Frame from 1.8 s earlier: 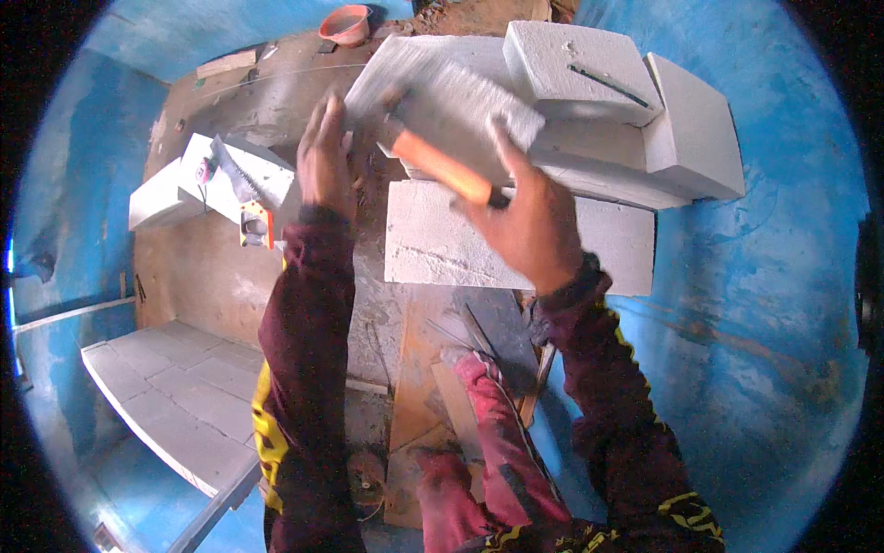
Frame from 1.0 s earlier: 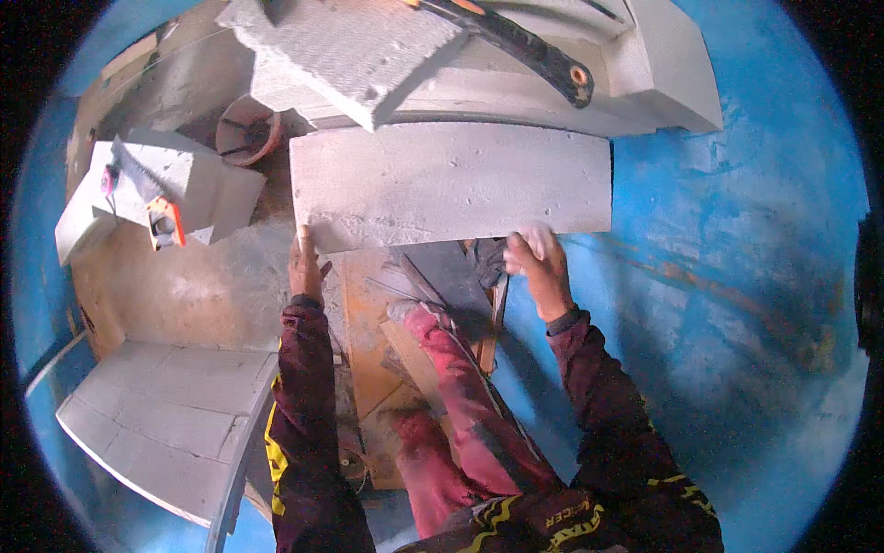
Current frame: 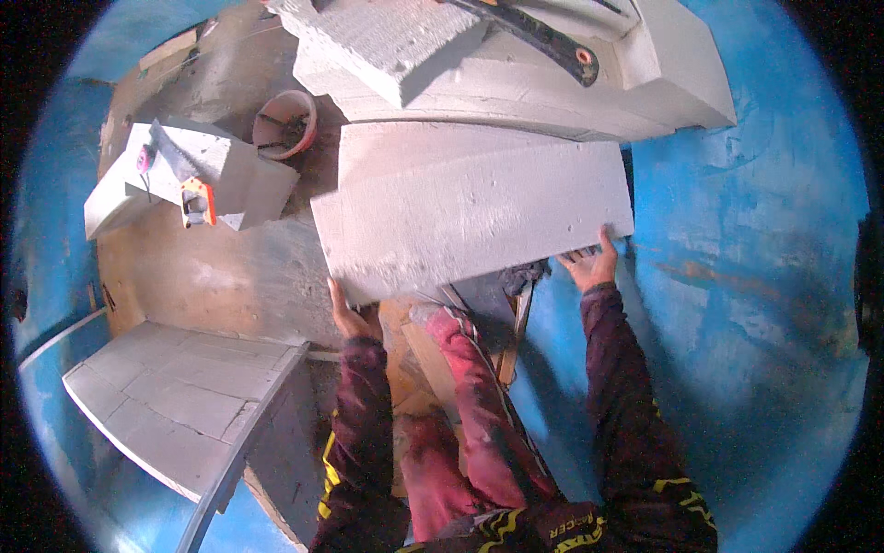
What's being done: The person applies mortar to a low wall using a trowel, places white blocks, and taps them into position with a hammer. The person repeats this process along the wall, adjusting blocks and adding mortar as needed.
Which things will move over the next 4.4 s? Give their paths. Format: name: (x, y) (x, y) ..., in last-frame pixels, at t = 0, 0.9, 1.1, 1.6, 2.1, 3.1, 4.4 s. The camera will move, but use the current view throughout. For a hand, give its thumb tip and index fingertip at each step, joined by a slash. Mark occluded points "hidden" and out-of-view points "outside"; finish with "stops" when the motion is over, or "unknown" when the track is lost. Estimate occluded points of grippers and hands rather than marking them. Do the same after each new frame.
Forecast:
long white concrete block: (477, 221) (433, 181) (425, 175) (428, 167) (369, 407) outside (239, 541)
left hand: (327, 278)/(341, 269) (304, 199)/(291, 207) (328, 271)/(289, 282) (427, 490)/(432, 492) (392, 438)/(396, 416) outside (249, 472)/(252, 476)
right hand: (606, 225)/(590, 226) (551, 194)/(547, 126) (543, 174)/(508, 110) (541, 169)/(515, 119) (492, 392)/(422, 334) unknown

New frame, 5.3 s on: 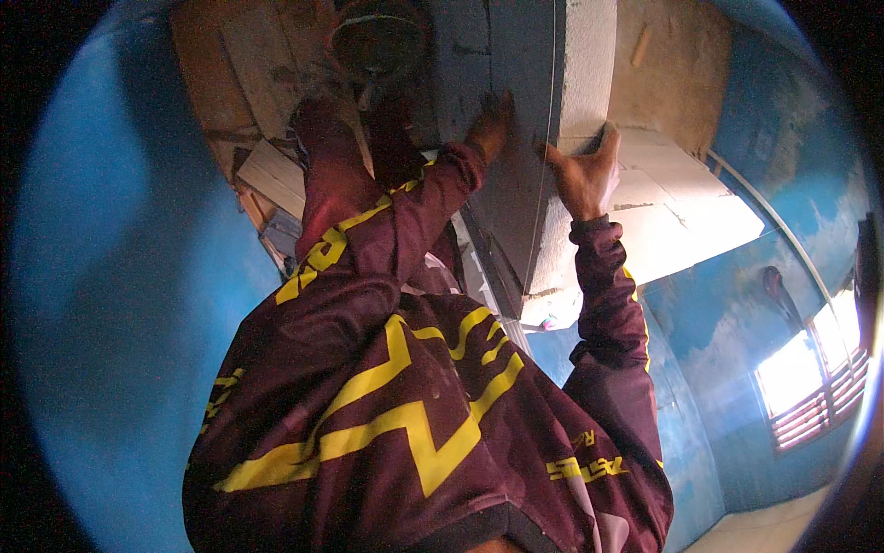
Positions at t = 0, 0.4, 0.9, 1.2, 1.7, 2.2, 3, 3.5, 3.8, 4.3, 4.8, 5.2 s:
long white concrete block: (564, 131) (558, 122) (538, 107) (533, 109) (569, 115) (563, 127) (572, 116) (618, 89) stops
left hand: (497, 121)/(511, 101) (504, 125)/(513, 102) (504, 136)/(504, 107) (497, 102)/(485, 70) outside outside outside unknown
right hand: (543, 146)/(598, 122) (540, 148)/(594, 123) (529, 149)/(588, 122) (556, 155)/(578, 131) (549, 196)/(560, 177) (537, 249)/(554, 234) (537, 238)/(562, 224) (602, 199)/(613, 185) (687, 78)/(671, 60) unknown

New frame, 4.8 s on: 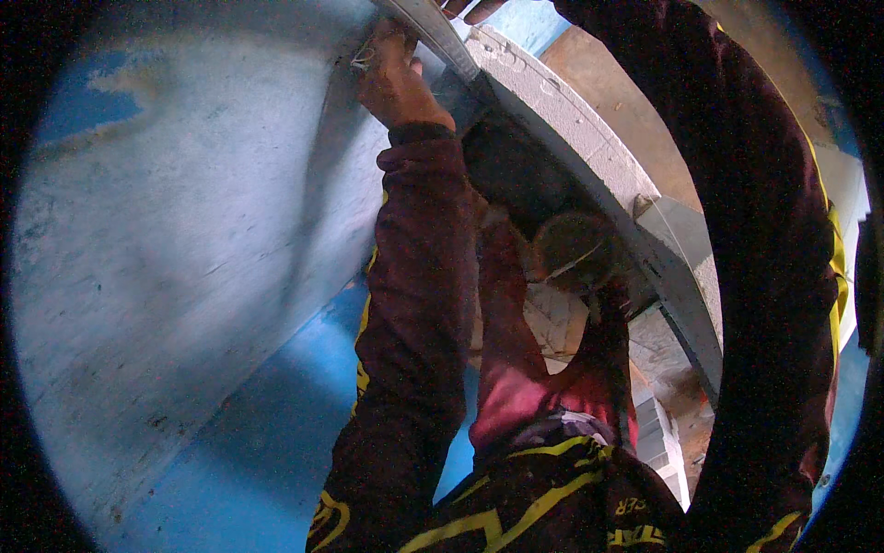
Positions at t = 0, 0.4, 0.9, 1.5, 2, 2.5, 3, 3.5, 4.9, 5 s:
thin white guide string: hidden hidden hidden (544, 218) (539, 202) (533, 194) (519, 202) (519, 217) (525, 228) (526, 224)
left hand: (425, 42)/(404, 21) (510, 24)/outside (389, 26)/(375, 17) (296, 96)/(301, 80) (299, 89)/(301, 78) (301, 83)/(309, 74) (309, 93)/(308, 88) (304, 102)/(294, 96) (288, 106)/(284, 104) (296, 107)/(281, 108)
right hand: outside outside outside/(468, 9) (343, 53)/(361, 63) (338, 49)/(350, 56) (333, 47)/(350, 58) (328, 43)/(337, 52) (349, 72)/(355, 82) (310, 62)/(313, 68) (311, 61)/(314, 67)

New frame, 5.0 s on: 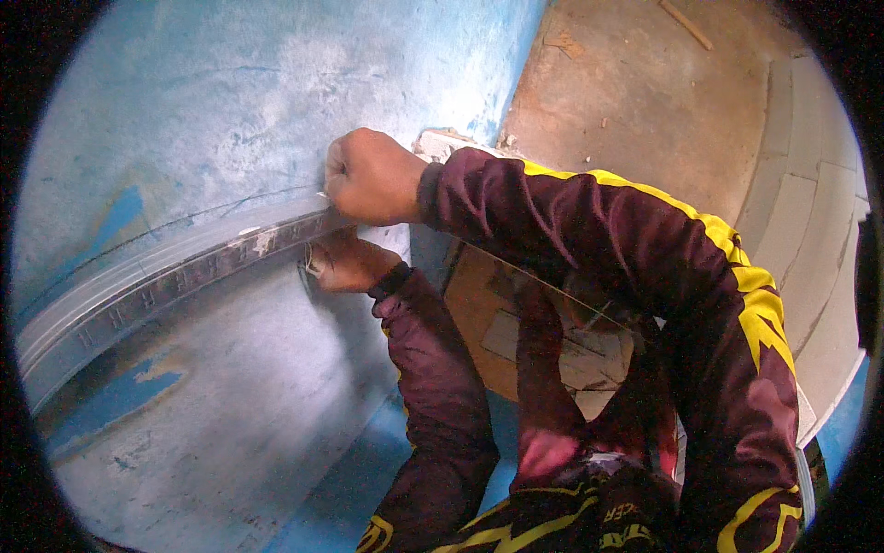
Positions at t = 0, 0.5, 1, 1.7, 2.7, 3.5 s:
thin white guide string: (564, 292) (553, 274) (565, 274) hidden hidden hidden
left hand: (328, 222)/(312, 224) (318, 223)/(317, 216) (319, 209)/(317, 205) (381, 240)/(375, 219) (483, 407)/(485, 384) (496, 417)/(492, 397)
right hand: (339, 187)/(341, 190) (342, 192)/(345, 187) (355, 177)/(366, 185) (534, 417)/(541, 402) (595, 401)/(592, 397) (686, 512)/(686, 523)

